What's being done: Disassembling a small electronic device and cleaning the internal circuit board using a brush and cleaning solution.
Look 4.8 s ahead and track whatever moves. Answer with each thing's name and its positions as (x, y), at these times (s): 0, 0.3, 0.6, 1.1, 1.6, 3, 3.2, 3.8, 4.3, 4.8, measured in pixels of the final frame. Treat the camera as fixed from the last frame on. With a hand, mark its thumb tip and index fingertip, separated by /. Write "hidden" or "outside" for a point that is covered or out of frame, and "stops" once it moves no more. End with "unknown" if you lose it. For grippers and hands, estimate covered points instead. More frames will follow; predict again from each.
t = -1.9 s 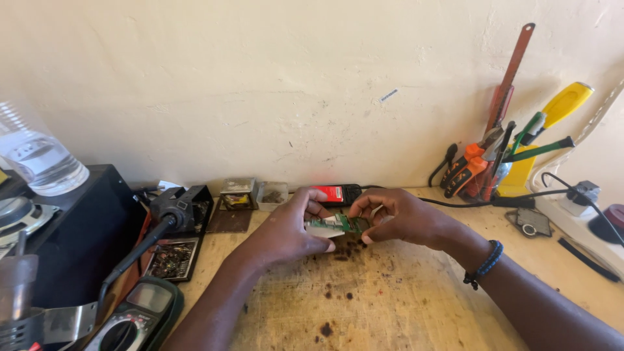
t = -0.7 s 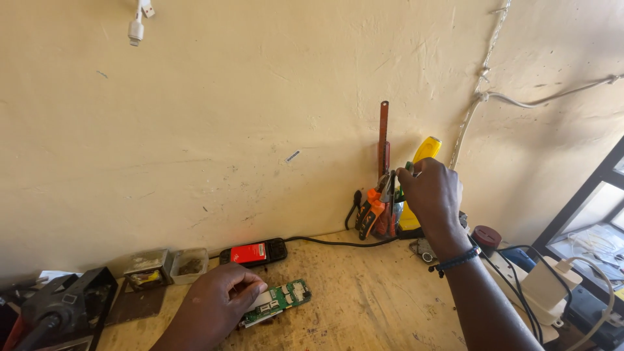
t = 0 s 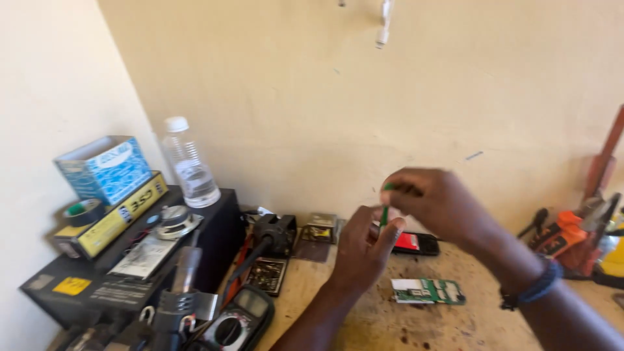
green toothbrush: (385, 213) (374, 272) (378, 214) (323, 220) (375, 211) (483, 258) (469, 274) (446, 288) (441, 290) (439, 289)
clear plastic bottle with white cap: (190, 164) (190, 164) (201, 162) (362, 145) (464, 230) (424, 235) (389, 235) (378, 242) stops
left hand: (399, 221)/(396, 217) (378, 205)/(385, 236) (372, 261)/(377, 272) (321, 194)/(341, 213) (371, 184)/(394, 211) (438, 259)/(447, 215) (389, 247)/(410, 217) (370, 244)/(401, 227) (373, 240)/(404, 232) (374, 242)/(403, 232)
right hand: (384, 196)/(382, 202) (309, 161)/(316, 147) (176, 177)/(209, 138) (355, 157)/(375, 115) (463, 240)/(477, 208) (484, 255)/(479, 268) (478, 276)/(476, 287) (459, 280)/(457, 294) (452, 279)/(450, 295) (451, 280)/(450, 296)

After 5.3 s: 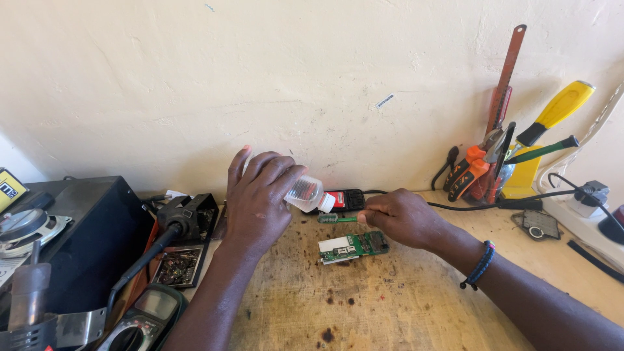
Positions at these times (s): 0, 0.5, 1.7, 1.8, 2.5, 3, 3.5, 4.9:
green toothbrush: (358, 218) (357, 218) (357, 217) (357, 216) (357, 207) (356, 208) (357, 207) (376, 197)
clear plastic bottle with white cap: (295, 189) (297, 188) (297, 188) (296, 187) (308, 183) (295, 185) (297, 188) (278, 188)
left hand: (281, 188)/(304, 171) (281, 186)/(304, 171) (281, 182)/(303, 169) (280, 182)/(303, 168) (283, 182)/(313, 164) (274, 190)/(302, 166) (278, 195)/(304, 169) (297, 207)/(277, 170)
right hand: (364, 209)/(368, 224) (364, 207)/(368, 223) (362, 206)/(369, 223) (362, 206)/(368, 222) (366, 203)/(367, 211) (366, 200)/(365, 213) (364, 196)/(367, 211) (383, 196)/(387, 211)

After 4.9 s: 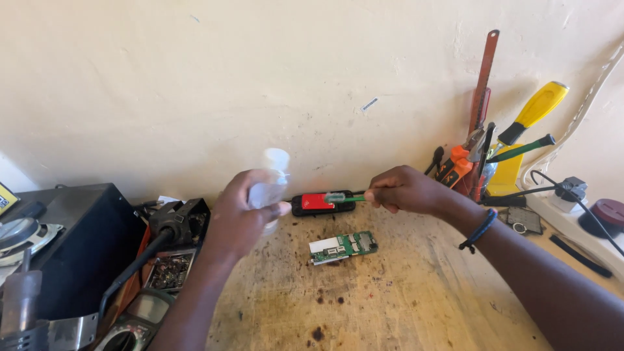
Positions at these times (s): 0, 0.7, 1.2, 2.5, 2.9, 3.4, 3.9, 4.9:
green toothbrush: (365, 198) (378, 196) (379, 206) (376, 224) (376, 227) (381, 250) (399, 268) (394, 262)
clear plastic bottle with white cap: (268, 191) (242, 211) stops
left hand: (287, 209)/(268, 174) (355, 247)/(339, 224) (358, 261)/(345, 231) (352, 256)/(339, 236) (350, 252)/(340, 236) (352, 254)/(340, 237) (360, 254)/(341, 238) (362, 250)/(339, 245)
right hand: (372, 197)/(376, 211) (379, 193)/(380, 211) (380, 209)/(374, 211) (375, 221)/(371, 219) (376, 225)/(373, 223) (380, 247)/(378, 251) (388, 256)/(398, 257) (392, 245)/(393, 257)

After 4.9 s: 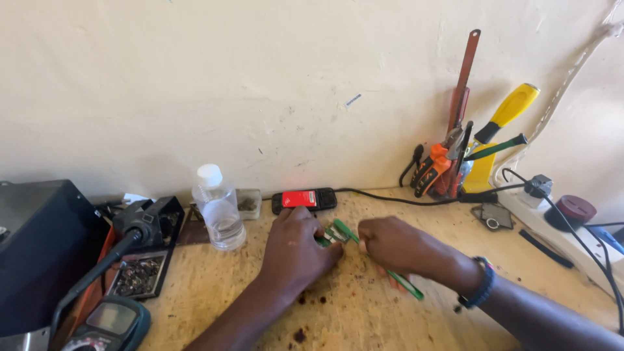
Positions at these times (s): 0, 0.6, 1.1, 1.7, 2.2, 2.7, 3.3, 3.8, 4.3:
green toothbrush: (376, 257) (372, 255) (387, 230) (374, 230) (378, 214) (371, 230) (369, 230) (364, 241) (343, 224)
right hand: (374, 240)/(375, 253) (369, 242)/(362, 251) (386, 221)/(379, 226) (382, 221)/(366, 216) (387, 208)/(371, 203) (377, 222)/(363, 217) (381, 230)/(371, 226) (371, 243)/(365, 233) (366, 237)/(347, 224)

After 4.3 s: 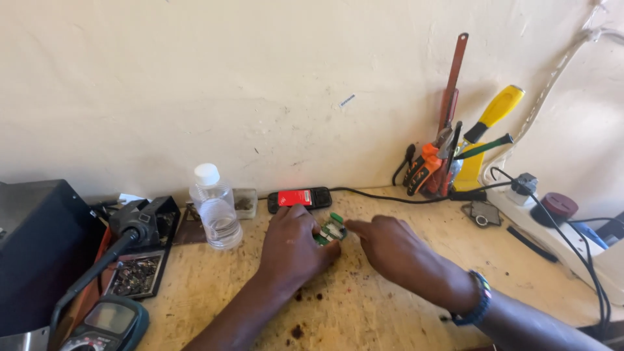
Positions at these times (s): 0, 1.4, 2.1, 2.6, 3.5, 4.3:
green toothbrush: (340, 221) (335, 224) (351, 215) (366, 198) (378, 209) (375, 173)
left hand: (339, 243)/(315, 239) (341, 242)/(317, 241) (342, 245)/(315, 235) (337, 248)/(319, 228) (338, 247)/(326, 229) (338, 250)/(331, 223)
right hand: (363, 234)/(344, 221) (356, 243)/(337, 233) (365, 226)/(355, 218) (368, 205)/(363, 201) (380, 214)/(381, 211) (368, 154)/(366, 175)

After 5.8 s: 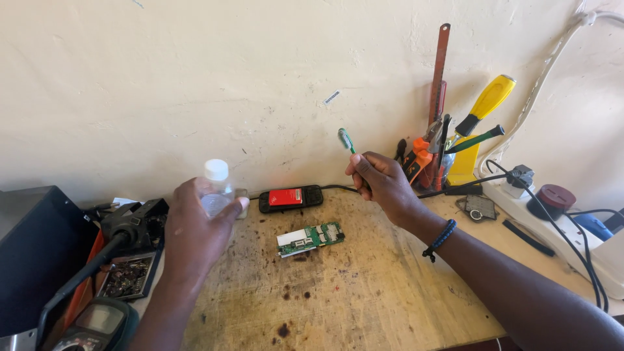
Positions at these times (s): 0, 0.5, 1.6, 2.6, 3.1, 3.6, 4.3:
green toothbrush: (357, 162) (342, 171) (341, 194) (344, 195) (344, 195) (345, 196) (366, 220)
clear plastic bottle with white cap: (217, 198) (288, 206) (312, 215) (315, 212) (316, 214) (217, 197) (186, 212)
left hand: (241, 204)/(204, 187) (286, 220)/(299, 187) (294, 222)/(324, 202) (296, 220)/(325, 199) (298, 222)/(324, 201) (247, 208)/(210, 174) (294, 214)/(289, 203)
right hand: (359, 155)/(348, 173) (344, 176)/(345, 186) (343, 197)/(343, 202) (342, 197)/(341, 203) (342, 199)/(343, 204) (347, 202)/(341, 199) (373, 218)/(367, 223)

